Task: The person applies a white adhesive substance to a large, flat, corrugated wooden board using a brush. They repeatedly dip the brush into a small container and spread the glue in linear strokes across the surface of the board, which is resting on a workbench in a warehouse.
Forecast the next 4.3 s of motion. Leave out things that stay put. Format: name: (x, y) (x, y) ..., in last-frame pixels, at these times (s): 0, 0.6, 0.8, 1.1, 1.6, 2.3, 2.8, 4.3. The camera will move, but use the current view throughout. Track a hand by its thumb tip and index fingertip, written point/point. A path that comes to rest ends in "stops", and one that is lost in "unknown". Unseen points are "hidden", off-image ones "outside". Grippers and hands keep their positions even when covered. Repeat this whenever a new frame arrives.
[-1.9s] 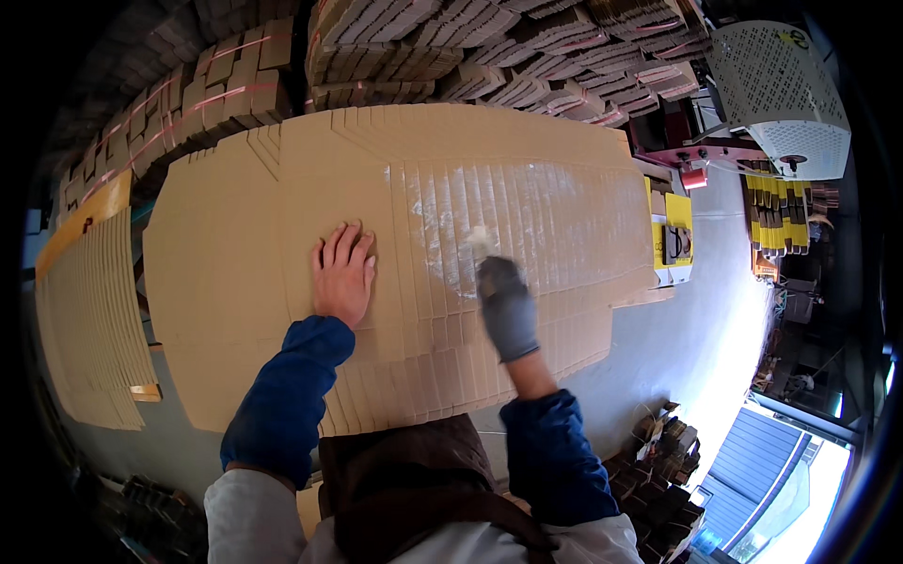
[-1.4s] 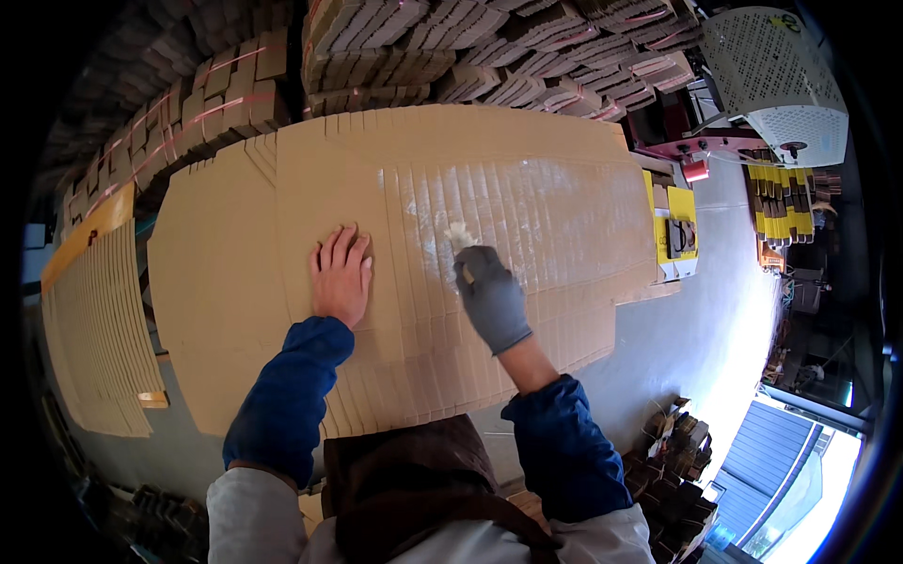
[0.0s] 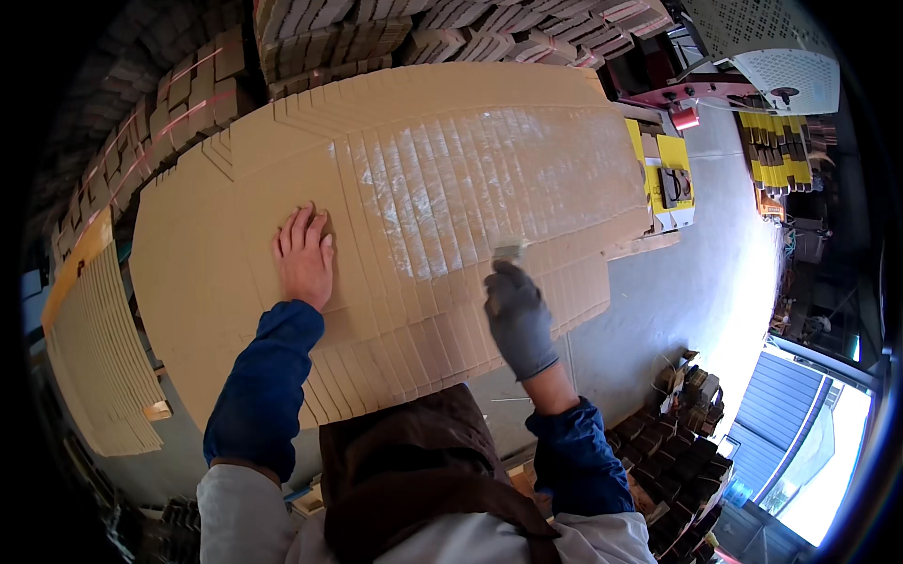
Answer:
wooden-handled glue brush: (505, 261) (525, 251) (566, 238) (546, 232) (419, 268) (438, 170) (385, 214) (684, 309)
left hand: (323, 239)/(321, 216) (321, 239)/(320, 216) (318, 241)/(317, 217) (321, 241)/(318, 217) (325, 241)/(321, 218) (335, 240)/(330, 216) (338, 240)/(331, 216) (299, 237)/(296, 214)
right hand: (486, 299)/(484, 285) (525, 281)/(522, 269) (538, 273)/(536, 262) (528, 270)/(522, 259) (456, 279)/(443, 268) (434, 192)/(431, 182) (396, 206)/(396, 204) (696, 327)/(691, 319)

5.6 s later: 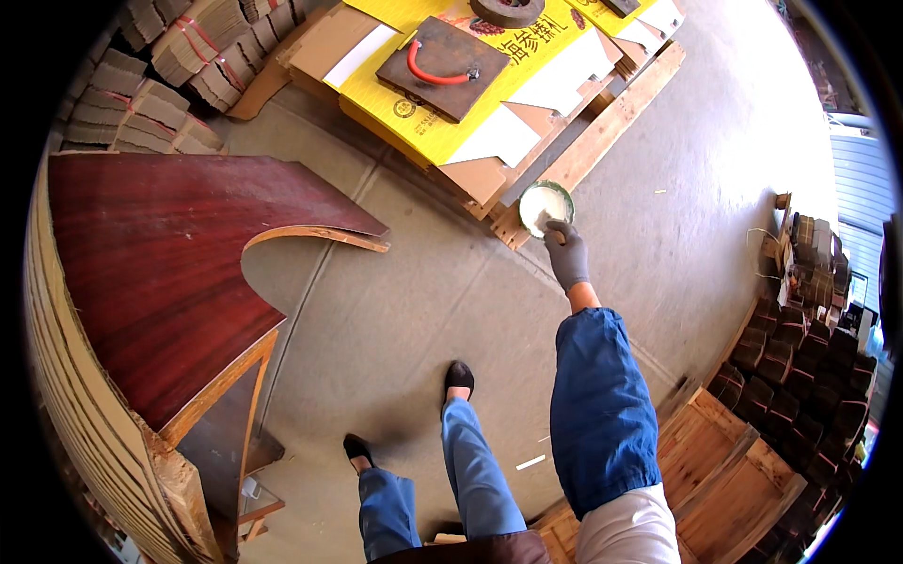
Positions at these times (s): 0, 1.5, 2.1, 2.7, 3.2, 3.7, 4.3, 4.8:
wooden-handled glue brush: (555, 230) hidden (131, 549) (138, 553) (116, 531) hidden hidden hidden
left hand: (144, 534)/(129, 520) (156, 537)/(142, 526) stops

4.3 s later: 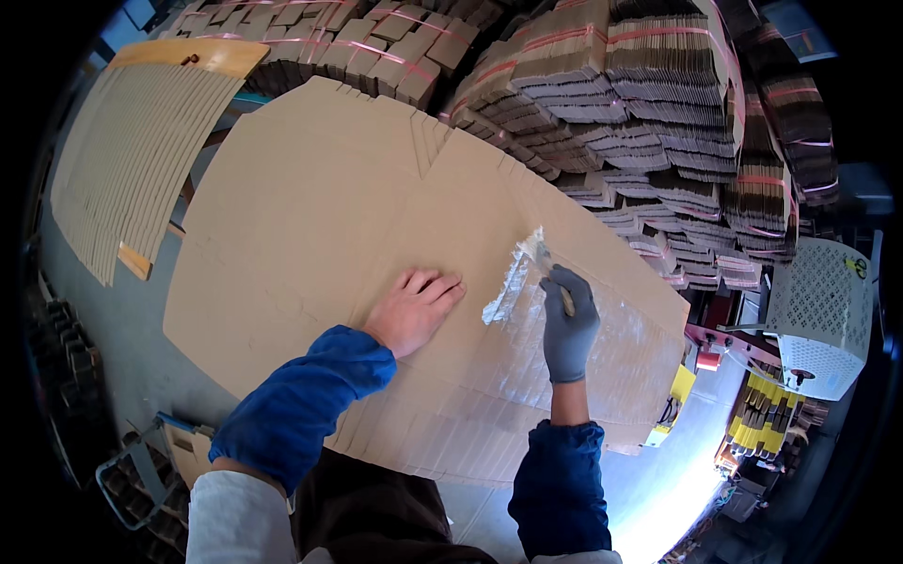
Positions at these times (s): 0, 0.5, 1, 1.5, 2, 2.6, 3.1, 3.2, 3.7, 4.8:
wooden-handled glue brush: (547, 269) (544, 264) (535, 276) (529, 293) (524, 317) (516, 339) (502, 357) (513, 360) (503, 377) (492, 394)
right hand: (549, 287)/(553, 276) (550, 287)/(553, 276) (545, 294)/(547, 284) (535, 316)/(540, 304) (533, 333)/(535, 322) (523, 358)/(526, 346) (509, 375)/(513, 364) (512, 378)/(518, 368) (502, 395)/(507, 387) (488, 409)/(493, 399)

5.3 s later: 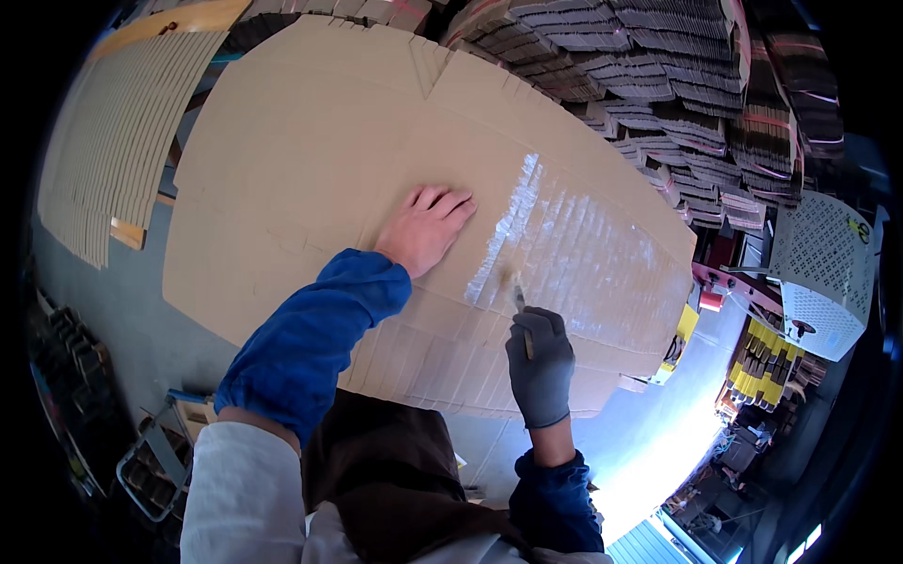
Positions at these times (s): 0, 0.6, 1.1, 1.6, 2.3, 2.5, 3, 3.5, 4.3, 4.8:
wooden-handled glue brush: (519, 300) (530, 250) (559, 254) (541, 305) (513, 319) (539, 330) (595, 339) (630, 351) (620, 351) (591, 246)
right hand: (508, 337)/(512, 323) (549, 251)/(546, 248) (561, 262)/(563, 260) (525, 333)/(529, 320) (517, 352)/(510, 340) (525, 361)/(523, 346) (583, 364)/(581, 351) (622, 372)/(621, 360) (617, 373)/(617, 366) (580, 254)/(584, 247)

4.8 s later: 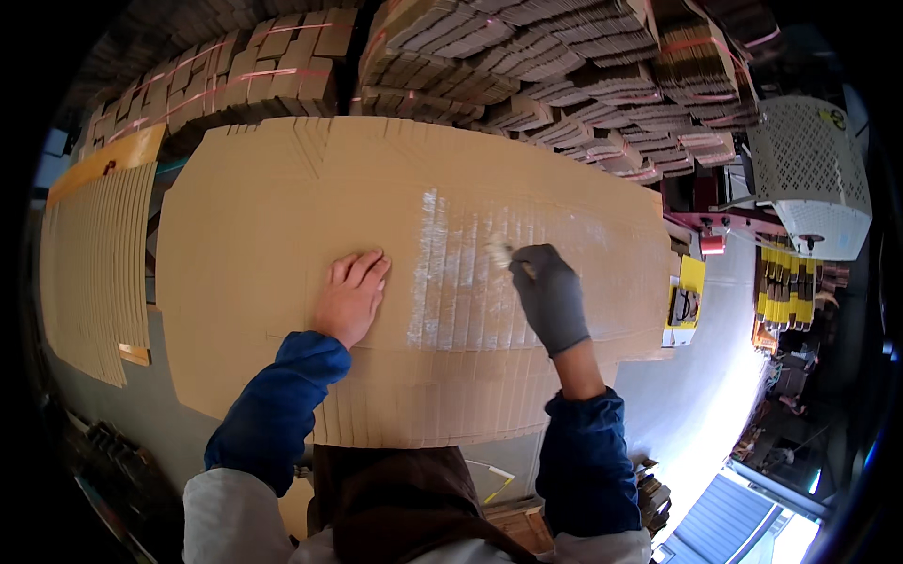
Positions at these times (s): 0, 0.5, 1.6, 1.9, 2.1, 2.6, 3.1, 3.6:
wooden-handled glue brush: (514, 261) (463, 237) (470, 192) (469, 187) (527, 202) (518, 195) (518, 204) (463, 193)
right hand: (504, 272)/(506, 264) (478, 242)/(477, 235) (472, 189)/(478, 190) (474, 188)/(480, 184) (520, 194)/(527, 193) (515, 199)/(517, 196) (510, 200)/(514, 198) (470, 185)/(478, 184)

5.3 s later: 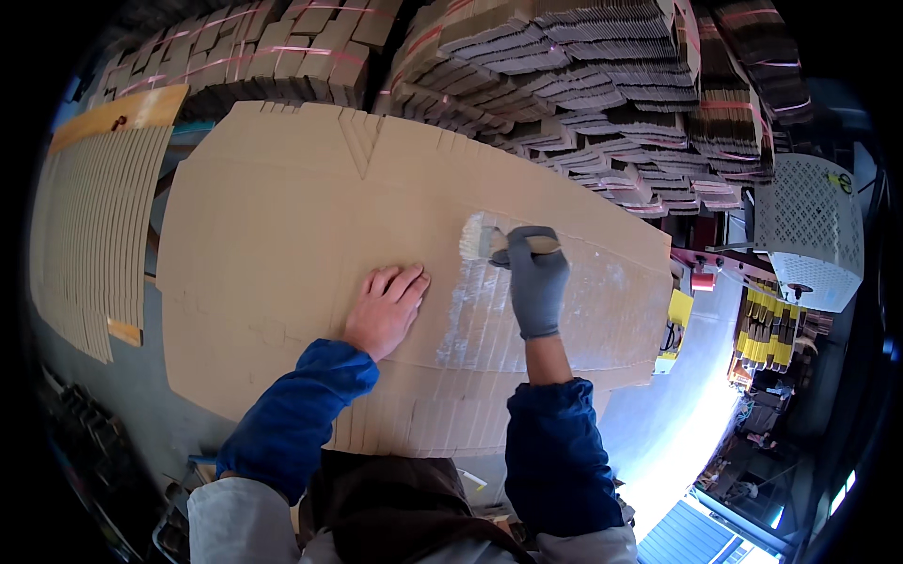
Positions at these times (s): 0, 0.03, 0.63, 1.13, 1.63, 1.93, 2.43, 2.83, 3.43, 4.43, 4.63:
wooden-handled glue brush: (502, 241) (501, 244) (503, 275) (492, 317) (490, 314) (500, 310) (488, 359) (489, 377) (521, 350) (533, 259) (601, 271)
left hand: (416, 304)/(427, 279) (416, 304)/(426, 279) (416, 303)/(427, 278) (414, 300)/(426, 275) (413, 298)/(425, 274) (411, 296)/(425, 274) (413, 293)/(424, 271) (411, 294)/(422, 272) (404, 293)/(416, 271) (398, 297)/(411, 275) (397, 301)/(412, 276)
right hand: (521, 238)/(520, 241) (518, 239)/(518, 242) (508, 275)/(512, 274) (505, 322)/(510, 318) (495, 322)/(502, 315) (493, 315)/(500, 306) (499, 377)/(497, 364) (476, 407)/(472, 395) (507, 376)/(510, 362) (543, 286)/(538, 269) (598, 288)/(598, 275)

